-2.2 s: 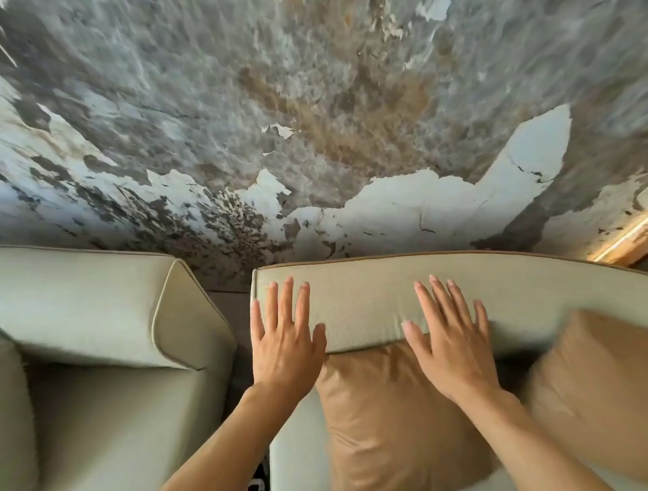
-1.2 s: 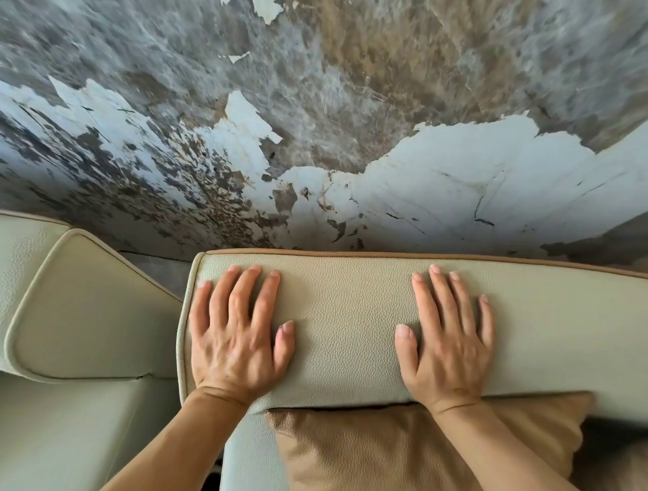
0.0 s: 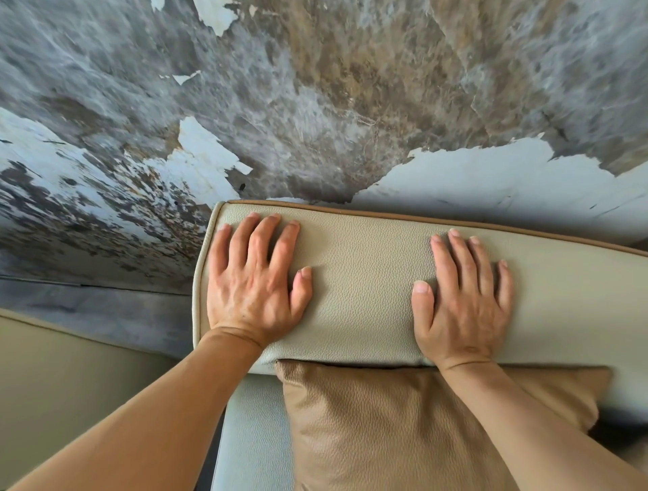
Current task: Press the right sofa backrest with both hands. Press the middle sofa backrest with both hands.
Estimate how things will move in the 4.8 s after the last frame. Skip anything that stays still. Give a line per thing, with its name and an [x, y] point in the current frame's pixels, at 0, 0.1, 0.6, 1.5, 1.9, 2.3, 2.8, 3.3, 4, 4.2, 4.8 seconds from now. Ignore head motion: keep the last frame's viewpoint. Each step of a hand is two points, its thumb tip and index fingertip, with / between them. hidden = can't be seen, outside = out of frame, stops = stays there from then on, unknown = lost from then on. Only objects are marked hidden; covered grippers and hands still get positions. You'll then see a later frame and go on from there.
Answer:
beige leather chaise sofa section with rounded end: [526, 344] [526, 344] [529, 322] [615, 375] [350, 373] stops
beige leather sofa section with curved armrest: [56, 390] [56, 390] [56, 390] [56, 390] [56, 390] [56, 390] [56, 390] [56, 390] [56, 390] [56, 390] outside
left hand: [303, 259]/[282, 222] [304, 254]/[285, 217] [315, 227]/[298, 192] [315, 230]/[303, 196] [220, 352]/[224, 279] outside outside unknown
right hand: [424, 274]/[442, 236] [425, 269]/[444, 232] [428, 247]/[447, 212] [414, 264]/[447, 235] [333, 381]/[382, 318] outside outside unknown

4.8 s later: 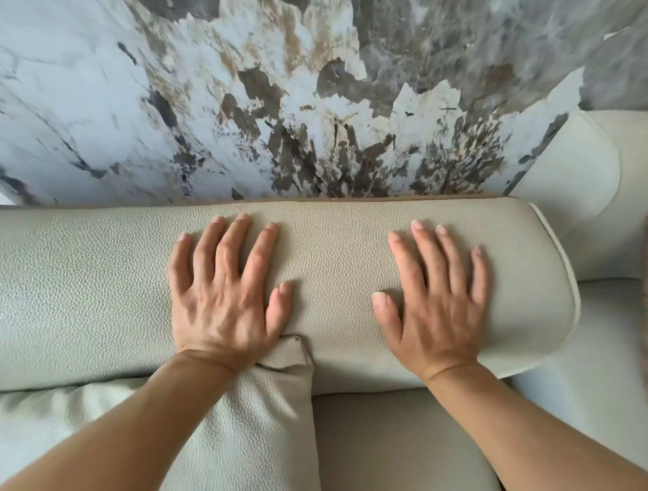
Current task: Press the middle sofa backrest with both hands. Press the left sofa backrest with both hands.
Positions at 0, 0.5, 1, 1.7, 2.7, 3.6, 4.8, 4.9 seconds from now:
beige leather sofa section with curved armrest: [223, 344] [229, 290] [230, 278] [194, 244] [170, 250] outside outside outside
left hand: [285, 273]/[261, 224] [283, 226]/[261, 183] [284, 212]/[261, 173] [279, 177]/[256, 144] [273, 182]/[258, 145] outside outside outside
right hand: [379, 280]/[398, 229] [369, 225]/[384, 183] [364, 209]/[378, 169] [352, 170]/[361, 134] [352, 174]/[364, 142] outside outside outside

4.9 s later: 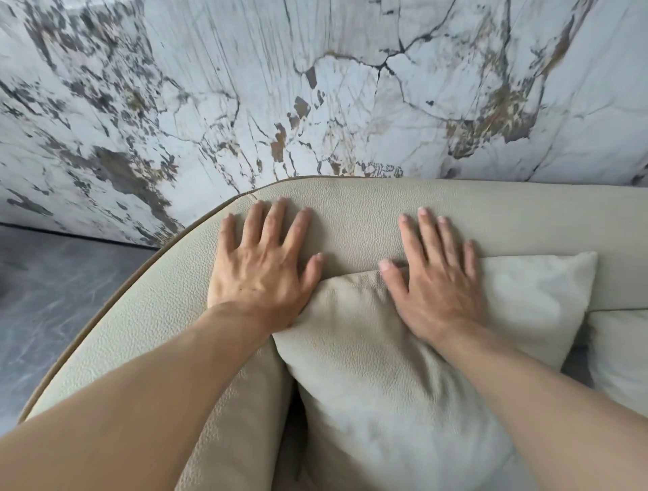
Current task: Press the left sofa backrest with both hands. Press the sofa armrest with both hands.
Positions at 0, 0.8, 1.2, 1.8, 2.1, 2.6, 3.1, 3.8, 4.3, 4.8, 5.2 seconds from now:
beige leather sofa section with curved armrest: [496, 364] [464, 308] [452, 279] [437, 253] [426, 240] [419, 239] [425, 245] [506, 420] [506, 420] [506, 420] [202, 276]
left hand: [319, 250]/[301, 208] [320, 219]/[302, 183] [322, 195]/[308, 163] [325, 168]/[313, 138] [326, 159]/[316, 129] [326, 156]/[316, 129] [324, 157]/[316, 128] [328, 167]/[337, 156] [319, 215]/[349, 211] [141, 207]/[214, 210] [142, 249]/[198, 245]
right hand: [387, 260]/[407, 212] [379, 235]/[404, 194] [378, 210]/[404, 174] [375, 188]/[401, 154] [375, 178]/[401, 146] [374, 178]/[399, 147] [373, 178]/[400, 146] [383, 200]/[418, 187] [373, 239]/[446, 223] [67, 284]/[168, 322] [74, 327]/[130, 371]

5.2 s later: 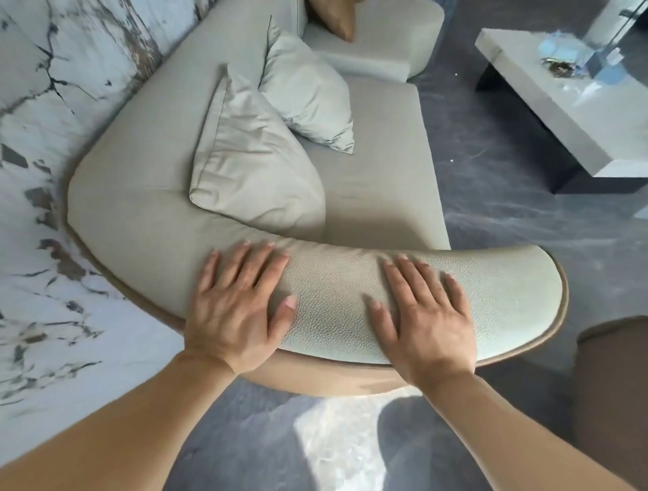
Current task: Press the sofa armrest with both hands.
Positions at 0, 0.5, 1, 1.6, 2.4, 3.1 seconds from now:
beige leather sofa section with curved armrest: [339, 202] [328, 194] [330, 164] [332, 141] [333, 125] [340, 120]
left hand: [287, 301]/[279, 260] [286, 302]/[278, 261] [293, 268]/[285, 233] [297, 225]/[290, 196] [302, 190]/[297, 166] [306, 190]/[298, 170]
right hand: [373, 300]/[388, 261] [378, 302]/[391, 266] [381, 264]/[391, 237] [379, 222]/[389, 202] [381, 188]/[386, 173] [377, 189]/[384, 172]

